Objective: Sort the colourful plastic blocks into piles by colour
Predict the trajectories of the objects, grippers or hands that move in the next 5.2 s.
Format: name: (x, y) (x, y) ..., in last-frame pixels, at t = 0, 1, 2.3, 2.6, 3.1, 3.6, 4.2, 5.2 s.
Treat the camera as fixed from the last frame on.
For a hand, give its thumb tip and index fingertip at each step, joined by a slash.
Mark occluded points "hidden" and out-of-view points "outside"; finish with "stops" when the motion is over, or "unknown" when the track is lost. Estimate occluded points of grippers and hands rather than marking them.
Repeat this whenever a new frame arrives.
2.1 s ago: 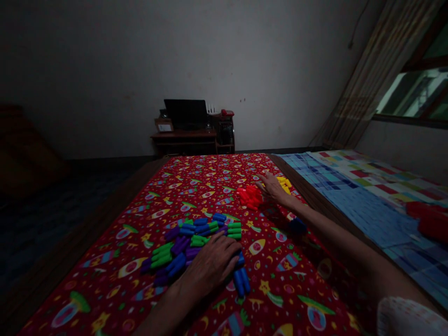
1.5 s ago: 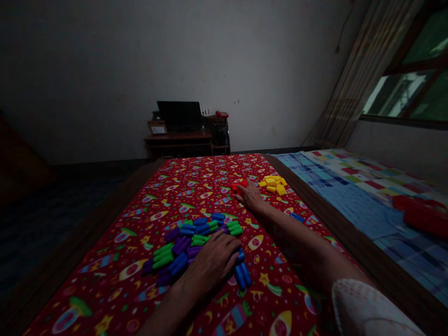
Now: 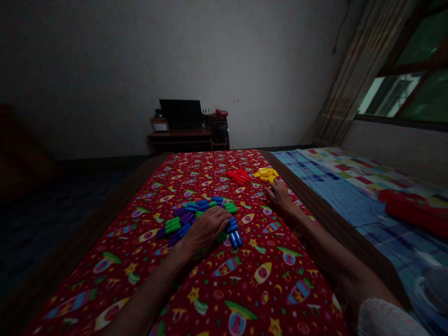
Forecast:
blue plastic block: hidden (199, 205) (202, 198) (226, 199) (243, 194) (277, 190) hidden hidden
right hand: (266, 189)/(266, 189) (272, 192)/(271, 189) (260, 187)/(256, 187) (228, 201)/(222, 195) (243, 194)/(242, 192) (282, 187)/(281, 188) (268, 195)/(266, 194) (270, 195)/(268, 192)

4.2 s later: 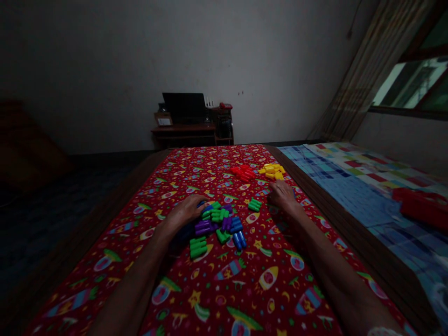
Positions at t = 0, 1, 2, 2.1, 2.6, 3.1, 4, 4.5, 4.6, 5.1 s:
blue plastic block: hidden hidden hidden hidden hidden hidden (219, 202) (223, 200) (226, 201) (288, 182)
right hand: (274, 193)/(271, 191) (276, 192)/(273, 190) (239, 206)/(238, 207) (237, 205)/(234, 207) (228, 220)/(219, 213) (230, 208)/(228, 206) (239, 202)/(239, 209) (231, 207)/(222, 197) (232, 204)/(224, 197) (290, 178)/(290, 179)

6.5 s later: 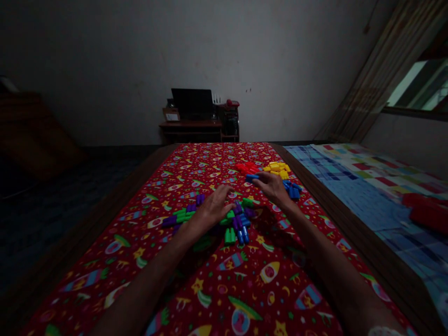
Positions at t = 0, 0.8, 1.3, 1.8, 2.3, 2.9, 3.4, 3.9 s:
blue plastic block: hidden (243, 200) (283, 187) hidden hidden hidden hidden hidden
blue plastic block: (243, 235) (243, 235) (243, 235) (236, 197) (283, 186) hidden hidden hidden
blue plastic block: hidden hidden (196, 232) (196, 232) (196, 232) (196, 232) (202, 228) (204, 216)
left hand: (235, 206)/(238, 196) (239, 204)/(238, 203) (246, 242)/(249, 228) (245, 204)/(242, 194) (202, 189)/(201, 187) (192, 206)/(192, 201) (204, 247)/(204, 209) (201, 220)/(207, 208)
right hand: (254, 181)/(251, 180) (270, 178)/(266, 178) (277, 184)/(277, 185) (246, 198)/(238, 195) (283, 183)/(280, 182) (244, 201)/(239, 199) (237, 226)/(227, 202) (237, 215)/(226, 206)

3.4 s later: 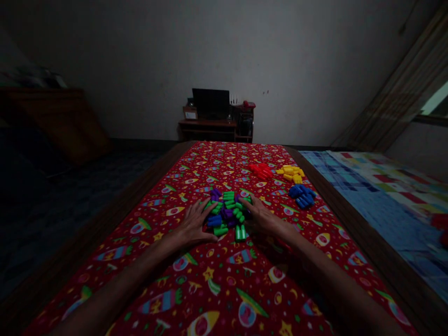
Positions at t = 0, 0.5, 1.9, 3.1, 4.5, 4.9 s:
blue plastic block: (214, 221) (217, 211) (300, 190) hidden hidden hidden
green plastic block: hidden hidden (253, 213) (265, 195) stops
green plastic block: hidden hidden (240, 235) (230, 217) hidden (230, 211)
left hand: (214, 240)/(216, 204) (214, 213)/(220, 204) (216, 226)/(220, 217) (226, 221)/(230, 214) stops
right hand: (247, 224)/(239, 200) (248, 213)/(238, 203) (302, 183)/(299, 180) (265, 198)/(261, 187) (230, 223)/(223, 215) (232, 214)/(228, 212)

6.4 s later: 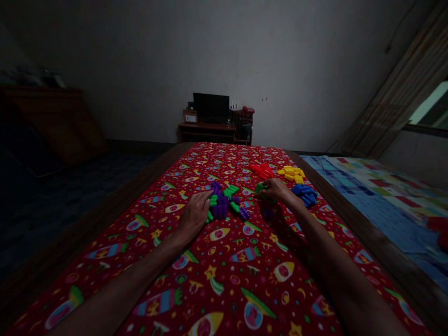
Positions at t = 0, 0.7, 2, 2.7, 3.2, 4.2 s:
green plastic block: (212, 201) (228, 199) (262, 199) hidden hidden hidden
green plastic block: hidden hidden (206, 219) (217, 199) (263, 187) hidden
green plastic block: hidden hidden hidden hidden (234, 189) (250, 176)
left hand: (209, 200)/(215, 193) (220, 207)/(219, 194) (210, 198)/(208, 190) (216, 208)/(217, 192) (217, 207)/(220, 201) (240, 179)/(241, 177)
right hand: (261, 192)/(262, 192) (234, 199)/(229, 199) unknown

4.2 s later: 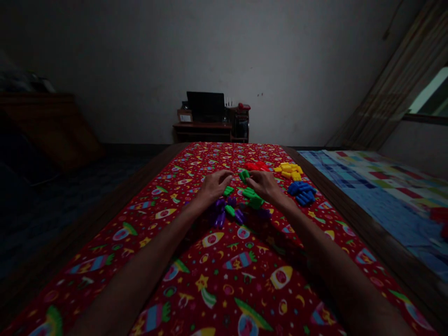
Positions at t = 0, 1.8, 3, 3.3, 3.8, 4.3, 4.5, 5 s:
green plastic block: (230, 210) (242, 188) (264, 176) hidden hidden hidden hidden hidden
purple plastic block: (264, 214) (264, 214) (264, 214) (264, 214) (265, 214) (221, 210) hidden hidden
purple plastic block: (239, 217) (250, 191) (234, 199) (232, 212) (232, 212) hidden hidden hidden
pile of purple blocks: hidden hidden hidden hidden (210, 204) (210, 204) (204, 209) (203, 223)
left hand: (234, 179)/(235, 177) (244, 187)/(241, 188) (237, 206)/(231, 206) (233, 204)/(234, 202) (263, 225)/(266, 224) (221, 215)/(224, 215) (188, 195)/(195, 190) (207, 186)/(216, 188)
right hand: (247, 181)/(245, 185) (277, 202)/(275, 200) (255, 176)/(261, 183) (266, 191)/(266, 187) (269, 183)/(271, 187) (229, 196)/(228, 198) (221, 191)/(221, 184) (211, 186)/(209, 200)

